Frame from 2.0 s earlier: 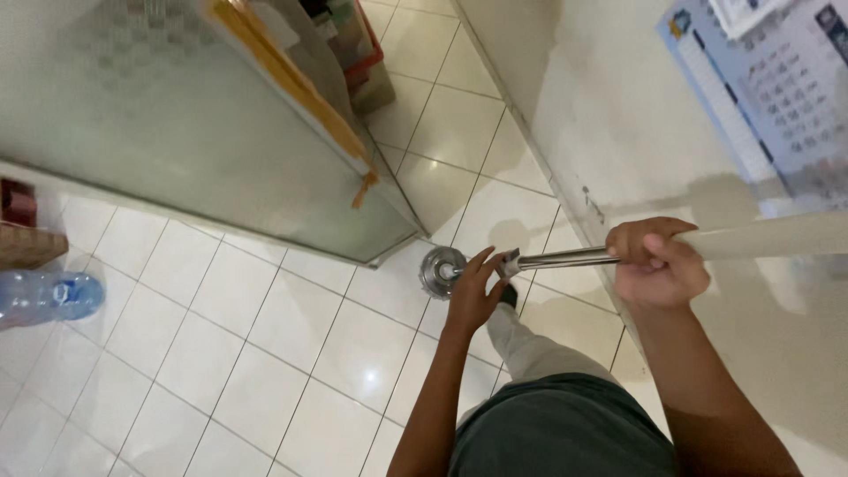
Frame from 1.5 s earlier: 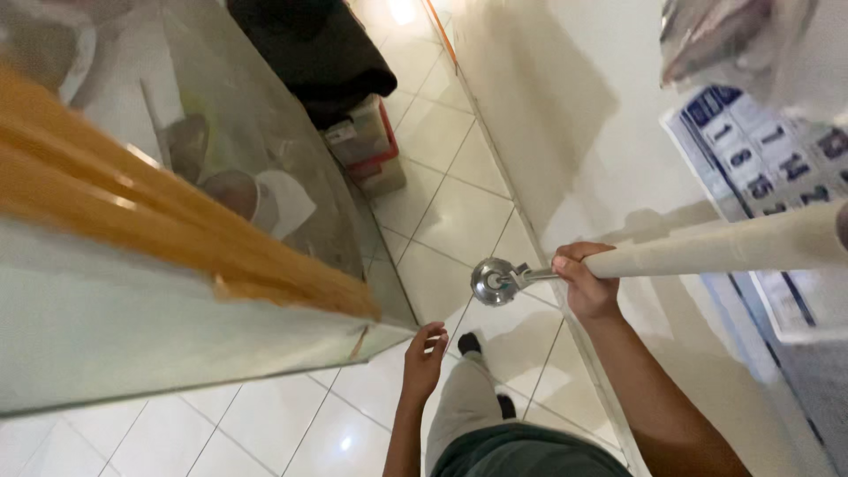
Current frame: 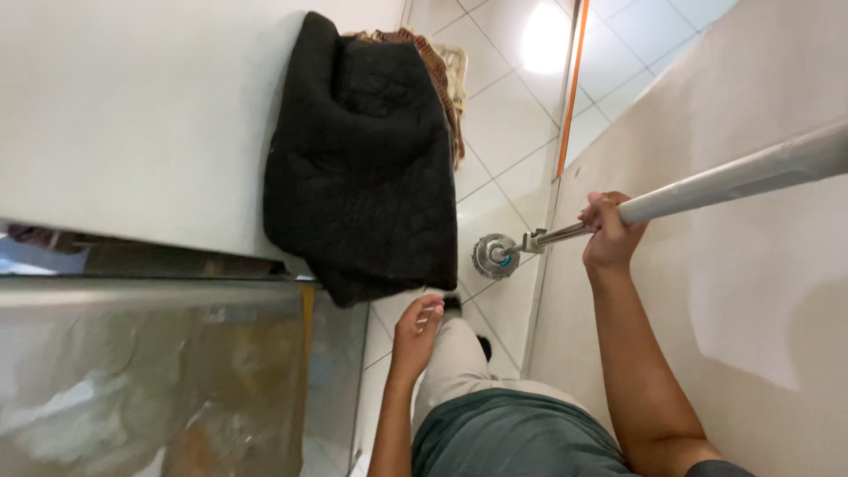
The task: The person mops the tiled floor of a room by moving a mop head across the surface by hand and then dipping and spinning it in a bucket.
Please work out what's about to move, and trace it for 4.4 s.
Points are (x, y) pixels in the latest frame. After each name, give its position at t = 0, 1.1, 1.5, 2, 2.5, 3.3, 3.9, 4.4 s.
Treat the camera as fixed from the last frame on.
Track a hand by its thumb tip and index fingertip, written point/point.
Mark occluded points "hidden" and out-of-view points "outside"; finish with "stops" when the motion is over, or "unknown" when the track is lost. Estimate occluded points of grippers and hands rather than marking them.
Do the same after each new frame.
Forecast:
spin mop with round head and long handle: (550, 237) outside outside outside outside outside outside outside
left hand: (440, 308)/(441, 300) outside outside outside outside outside outside outside
right hand: (596, 195)/(603, 218) outside outside outside outside outside outside outside

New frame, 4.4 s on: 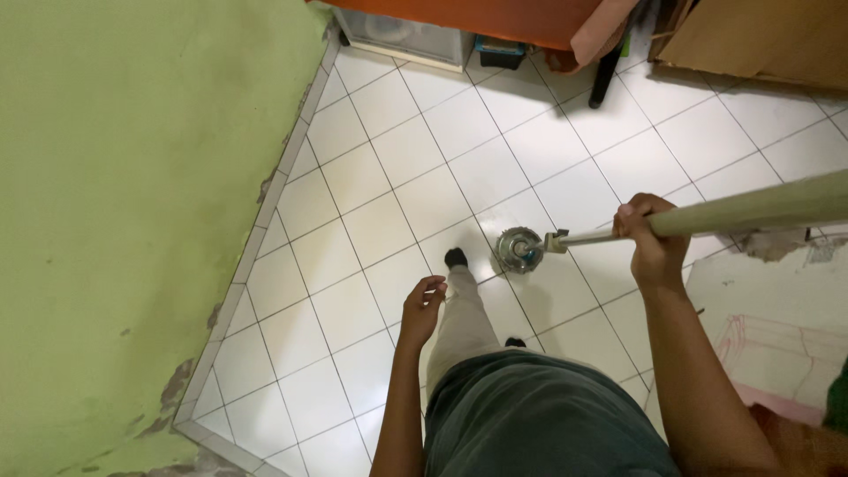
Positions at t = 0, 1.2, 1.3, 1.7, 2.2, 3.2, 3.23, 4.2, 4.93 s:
spin mop with round head and long handle: (572, 240) (422, 39) (425, 46) (422, 55) (460, 90) (571, 106) (566, 98) (607, 50) (676, 90)
left hand: (443, 286)/(444, 280) (472, 56)/(460, 58) (479, 72)/(466, 78) (468, 96)/(458, 97) (512, 147)/(495, 146) (592, 166)/(581, 169) (585, 162)/(574, 164) (602, 129)/(595, 127) (666, 174)/(647, 168)
right hand: (625, 212)/(635, 229) (453, 22)/(472, 40) (460, 43)/(483, 52) (460, 84)/(464, 87) (489, 144)/(503, 140) (588, 159)/(603, 168) (581, 155)/(596, 162) (592, 103)/(603, 108) (690, 99)/(688, 117)

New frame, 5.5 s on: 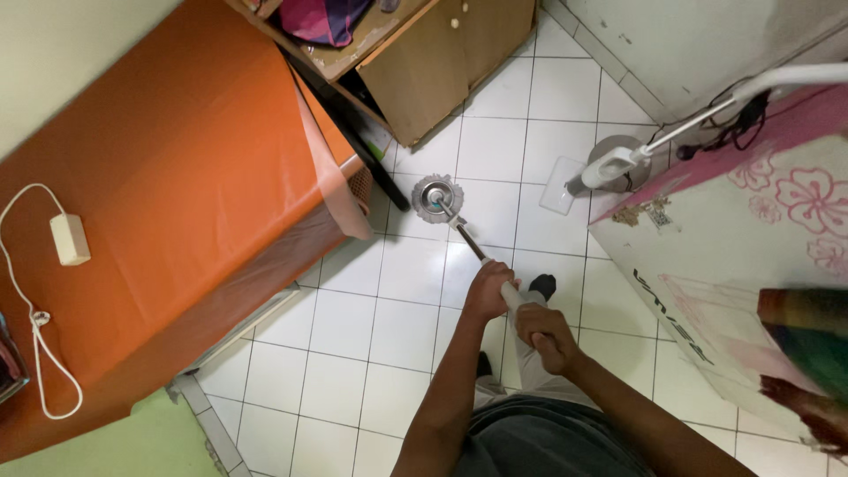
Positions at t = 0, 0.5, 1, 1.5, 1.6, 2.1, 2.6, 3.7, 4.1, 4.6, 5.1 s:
spin mop with round head and long handle: (468, 237) (492, 156) (510, 135) (547, 133) (563, 129) (541, 91) (532, 60) (526, 67) (576, 74) (578, 55) (572, 29)
left hand: (518, 282)/(507, 288) (548, 192)/(531, 202) (560, 186)/(550, 188) (603, 178)/(577, 185) (620, 180)/(596, 189) (581, 159)/(578, 158) (578, 116)/(564, 121) (578, 120)/(566, 123) (618, 137)/(602, 141) (588, 136)/(579, 137) (594, 97)/(575, 101)
right hand: (531, 330)/(540, 342) (558, 217)/(565, 221) (586, 199)/(599, 202) (619, 190)/(625, 197) (640, 184)/(651, 196) (631, 124)/(623, 156) (591, 80)/(599, 98) (615, 97)/(624, 100) (654, 107)/(659, 116) (598, 119)/(614, 119) (599, 82)/(610, 83)

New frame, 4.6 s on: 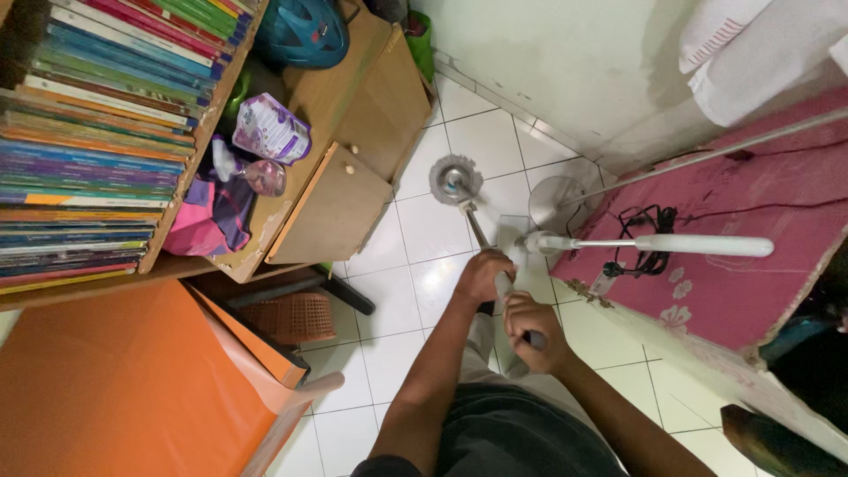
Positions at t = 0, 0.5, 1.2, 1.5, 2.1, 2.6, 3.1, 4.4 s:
spin mop with round head and long handle: (476, 228) (460, 213) (458, 218) (449, 208) (528, 214) (503, 153) (499, 203) (478, 392)
left hand: (514, 278)/(506, 282) (506, 253)/(489, 261) (499, 254)/(481, 259) (485, 259)/(471, 264) (566, 267)/(554, 266) (513, 209)/(515, 208) (533, 248)/(513, 253) (541, 400)/(534, 398)
right hand: (512, 340)/(527, 340) (501, 304)/(512, 302) (485, 303)/(492, 308) (476, 323)/(484, 317) (564, 314)/(566, 318) (524, 249)/(531, 247) (519, 291)/(527, 292) outside

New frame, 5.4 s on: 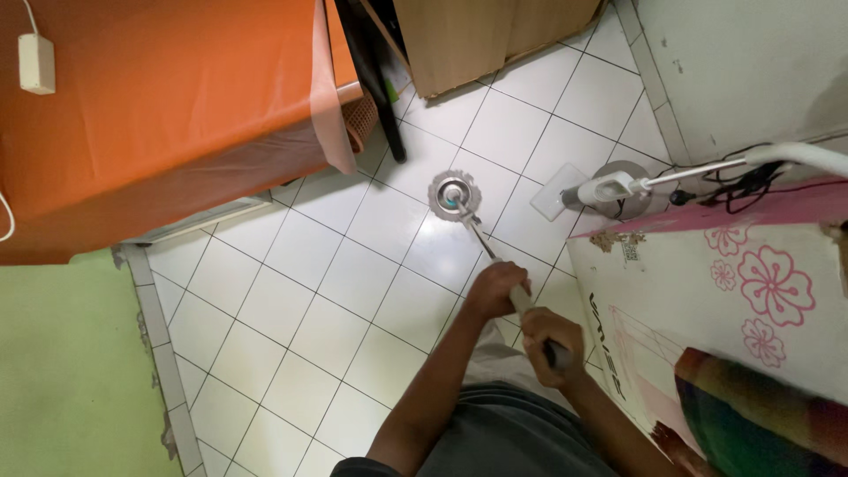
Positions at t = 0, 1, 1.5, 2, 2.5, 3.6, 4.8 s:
spin mop with round head and long handle: (480, 238) (429, 401) (472, 421) outside (565, 432) (579, 343) outside
left hand: (529, 287)/(520, 289) (484, 450)/(481, 442) (510, 460)/(509, 435) outside (600, 460)/(589, 452) (603, 378)/(589, 372) outside
right hand: (526, 333)/(537, 346) outside outside outside outside (611, 448)/(621, 457) outside

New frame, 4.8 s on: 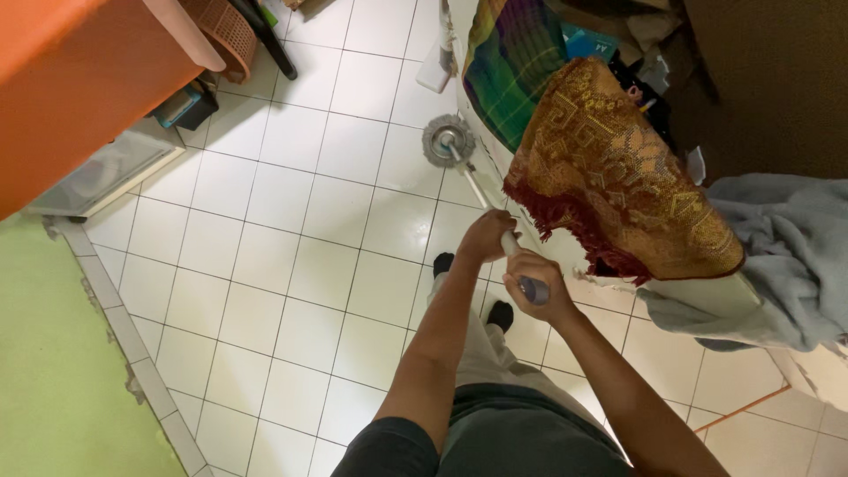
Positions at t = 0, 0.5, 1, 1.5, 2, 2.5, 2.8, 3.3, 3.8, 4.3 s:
spin mop with round head and long handle: (476, 187) (467, 246) (349, 253) (404, 234) (320, 190) (304, 235) (269, 267) (320, 309) (443, 358) (385, 397)
left hand: (519, 239)/(510, 237) (542, 270)/(519, 282) (415, 277)/(401, 279) (483, 233)/(470, 249) (398, 204)/(391, 208) (385, 205)/(381, 222) (344, 238)/(344, 251) (395, 287)/(384, 294) (514, 316)/(508, 326) (459, 358)/(446, 371)
right hand: (507, 276)/(516, 284) (536, 305)/(563, 313) (412, 332)/(424, 329) (462, 293)/(477, 289) (387, 216)/(396, 226) (349, 200)/(376, 207) (304, 249)/(338, 257) (409, 316)/(415, 318) (559, 386)/(574, 374) (484, 421)/(496, 419)

